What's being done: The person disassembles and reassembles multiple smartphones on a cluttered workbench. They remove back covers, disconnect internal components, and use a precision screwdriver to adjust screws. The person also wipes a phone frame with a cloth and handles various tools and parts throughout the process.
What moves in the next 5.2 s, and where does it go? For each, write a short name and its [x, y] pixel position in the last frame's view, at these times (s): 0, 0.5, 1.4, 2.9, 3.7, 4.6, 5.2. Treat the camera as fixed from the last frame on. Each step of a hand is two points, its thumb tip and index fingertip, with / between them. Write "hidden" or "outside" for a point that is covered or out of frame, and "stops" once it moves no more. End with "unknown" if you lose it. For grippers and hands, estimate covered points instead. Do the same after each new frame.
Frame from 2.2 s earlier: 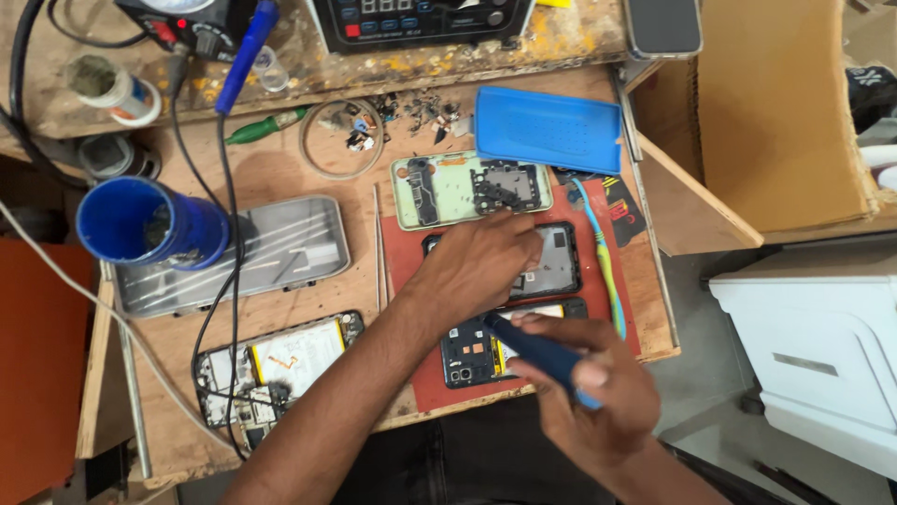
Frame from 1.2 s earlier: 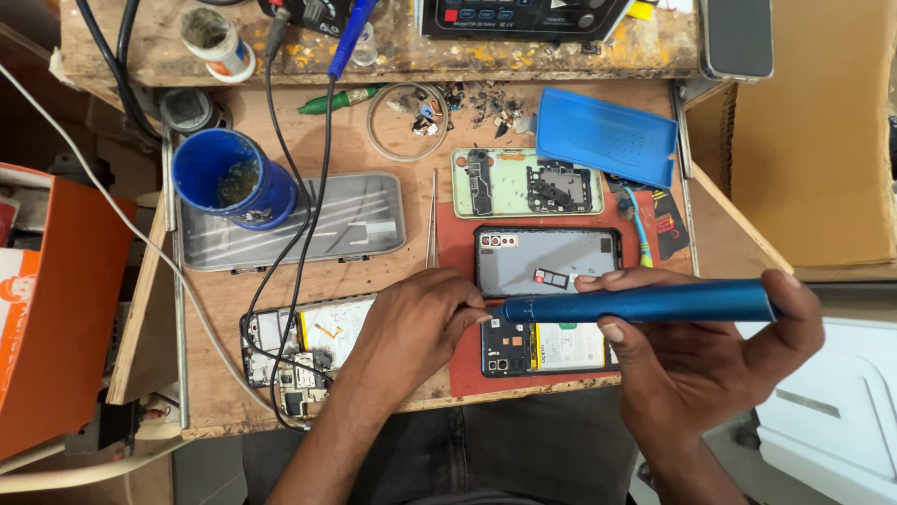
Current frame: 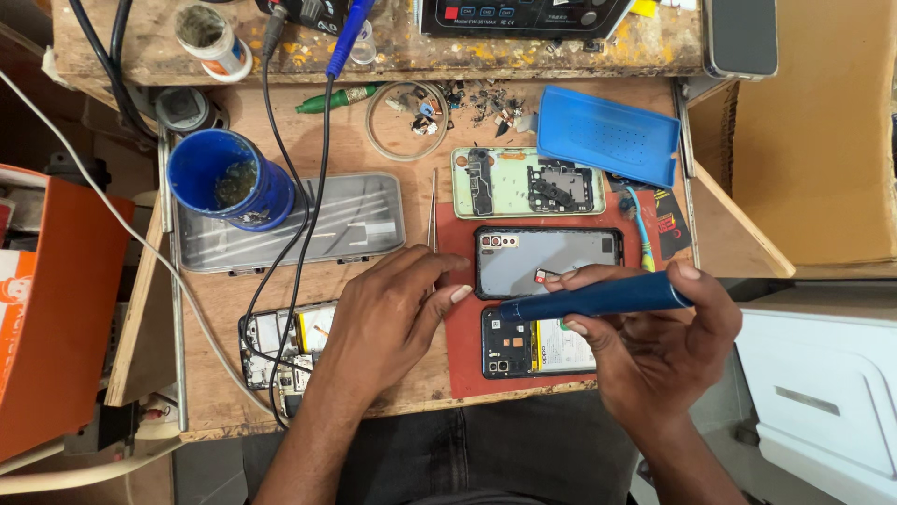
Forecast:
blue electric precision screwdriver: [594, 299] [536, 369] [573, 335] [632, 313] [625, 316] [624, 318] [591, 307]
left hand: [467, 292]/[458, 268] [500, 272]/[503, 258] [547, 254]/[553, 235] [493, 338]/[483, 325] [490, 336]/[485, 325] [490, 337]/[484, 327] [460, 320]/[448, 312]
right hand: [575, 311]/[666, 266] [518, 378]/[559, 364] [543, 343]/[606, 318] [605, 324]/[744, 287] [602, 328]/[727, 282] [598, 331]/[733, 293] [570, 325]/[660, 270]

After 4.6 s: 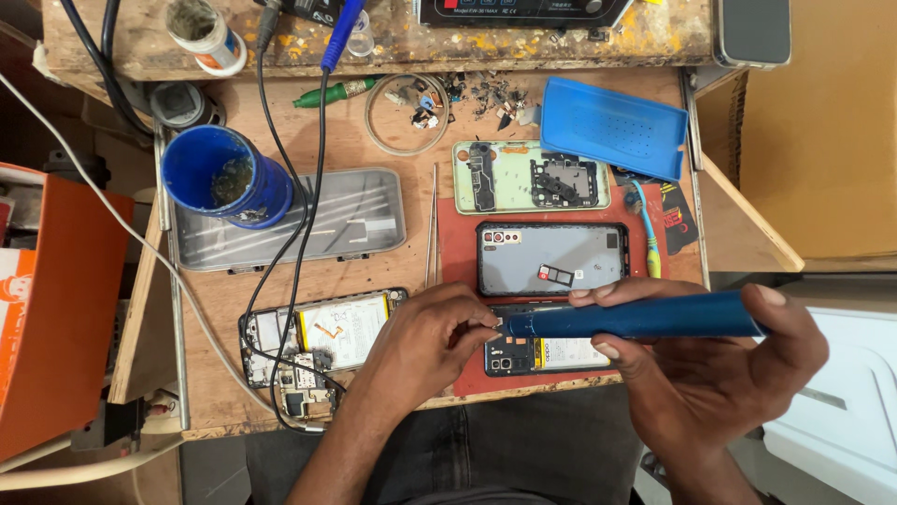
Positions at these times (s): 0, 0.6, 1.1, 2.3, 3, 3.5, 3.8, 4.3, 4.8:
blue electric precision screwdriver: [631, 318] [597, 307] [575, 349] [635, 339] [633, 347] [632, 352] [601, 360] [546, 431] [545, 428]
left hand: [493, 337]/[488, 326] [462, 319]/[451, 311] [475, 331]/[450, 321] [508, 356]/[484, 341] [508, 361]/[490, 348] [494, 353]/[485, 331] [478, 322]/[473, 310] [547, 301]/[547, 288] [578, 272]/[583, 272]
right hand: [604, 331]/[745, 293] [575, 325]/[668, 269] [548, 364]/[626, 333] [612, 351]/[747, 310] [608, 364]/[739, 312] [614, 369]/[731, 322] [587, 382]/[671, 328] [589, 469]/[541, 408] [571, 471]/[537, 403]

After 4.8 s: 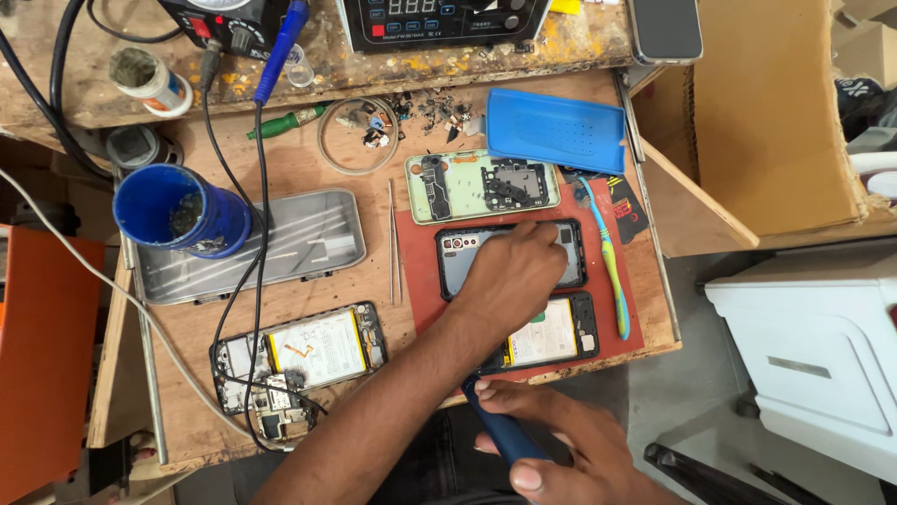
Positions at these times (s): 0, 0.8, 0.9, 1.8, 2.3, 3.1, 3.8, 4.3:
blue electric precision screwdriver: [505, 428] [768, 301] [768, 299] [729, 300] [716, 295] [678, 306] [671, 300] [720, 310]
left hand: [533, 272]/[538, 271] [578, 302]/[563, 295] [591, 310]/[573, 302] [539, 304]/[562, 296] [563, 284]/[553, 277] [508, 279]/[519, 271] [562, 310]/[550, 304] [571, 322]/[556, 311]
right hand: [529, 467]/[499, 404] [742, 310]/outside [748, 308]/outside [707, 311]/[841, 294] [692, 298]/[820, 284] [648, 310]/[758, 296] [648, 307]/[751, 288] [692, 312]/[840, 302]

